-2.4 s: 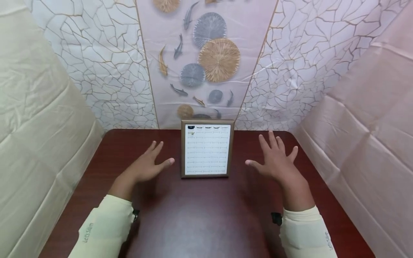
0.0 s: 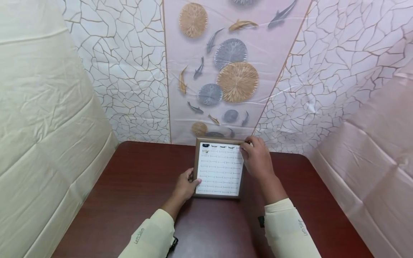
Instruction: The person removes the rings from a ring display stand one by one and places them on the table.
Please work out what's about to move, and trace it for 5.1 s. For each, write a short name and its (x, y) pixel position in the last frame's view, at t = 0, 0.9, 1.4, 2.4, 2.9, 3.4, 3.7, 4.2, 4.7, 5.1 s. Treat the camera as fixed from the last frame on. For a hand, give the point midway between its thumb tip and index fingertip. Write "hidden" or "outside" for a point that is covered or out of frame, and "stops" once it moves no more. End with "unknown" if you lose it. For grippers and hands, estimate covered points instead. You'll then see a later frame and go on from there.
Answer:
light gold ring: (239, 148) (245, 150) (254, 157) hidden hidden (264, 201) stops
right hand: (244, 148) (249, 150) (259, 157) (274, 186) (275, 194) (271, 198) (270, 198) (269, 198) (271, 193) (270, 175)

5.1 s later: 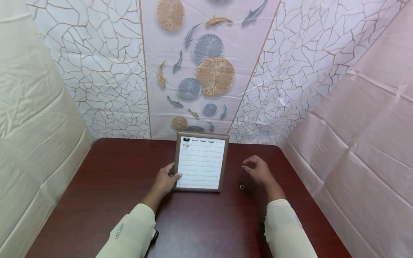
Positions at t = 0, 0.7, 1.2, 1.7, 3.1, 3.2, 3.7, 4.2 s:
dark metal ring: (211, 142) (211, 142) (211, 142) (211, 143) (213, 145) (214, 145) (222, 145) (231, 147)
right hand: (247, 165) (229, 147) (218, 143) (215, 143) (217, 145) (217, 145) (225, 146) (234, 148)

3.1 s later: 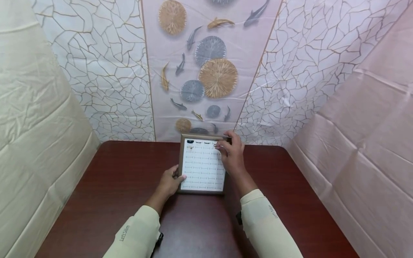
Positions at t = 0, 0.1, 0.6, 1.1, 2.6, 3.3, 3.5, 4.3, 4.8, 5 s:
dark metal ring: (216, 146) (218, 147) (226, 146) (235, 149) (248, 165) (246, 178) (243, 183) (242, 187) stops
right hand: (220, 146) (221, 146) (228, 147) (238, 150) (251, 165) (250, 176) (247, 180) (247, 185) stops

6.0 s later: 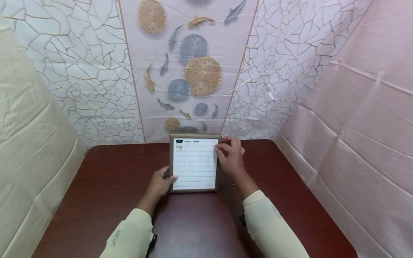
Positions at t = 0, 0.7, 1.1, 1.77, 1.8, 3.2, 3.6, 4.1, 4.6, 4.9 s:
dark metal ring: (196, 141) (196, 141) (196, 142) (197, 142) (197, 142) (204, 147) (214, 148) (226, 153) (239, 161) (242, 169)
right hand: (220, 147) (203, 142) (200, 142) (201, 142) (201, 142) (208, 147) (219, 149) (230, 154) (243, 160) (247, 168)

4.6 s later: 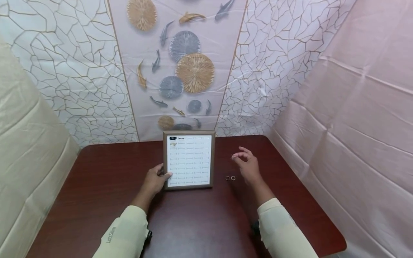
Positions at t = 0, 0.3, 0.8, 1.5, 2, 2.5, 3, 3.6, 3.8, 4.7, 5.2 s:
dark metal ring: (232, 157) (236, 165) (236, 176) (236, 182) stops
right hand: (236, 156) (241, 164) (242, 175) (241, 180) (242, 181) (244, 180) (242, 176) (226, 149) (219, 144) (188, 139) (185, 140)

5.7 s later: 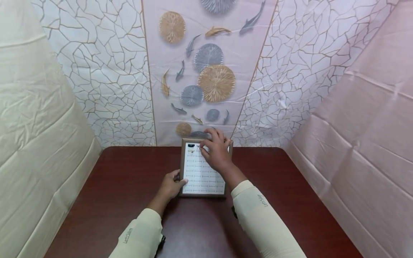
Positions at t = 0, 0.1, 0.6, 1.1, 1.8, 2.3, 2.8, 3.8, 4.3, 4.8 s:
dark metal ring: (200, 146) (200, 147) (203, 148) (212, 154) (234, 165) (245, 177) (246, 188) (244, 192) stops
right hand: (205, 147) (205, 148) (208, 149) (218, 155) (239, 167) (249, 177) (252, 188) (249, 192) (251, 180) (230, 156)

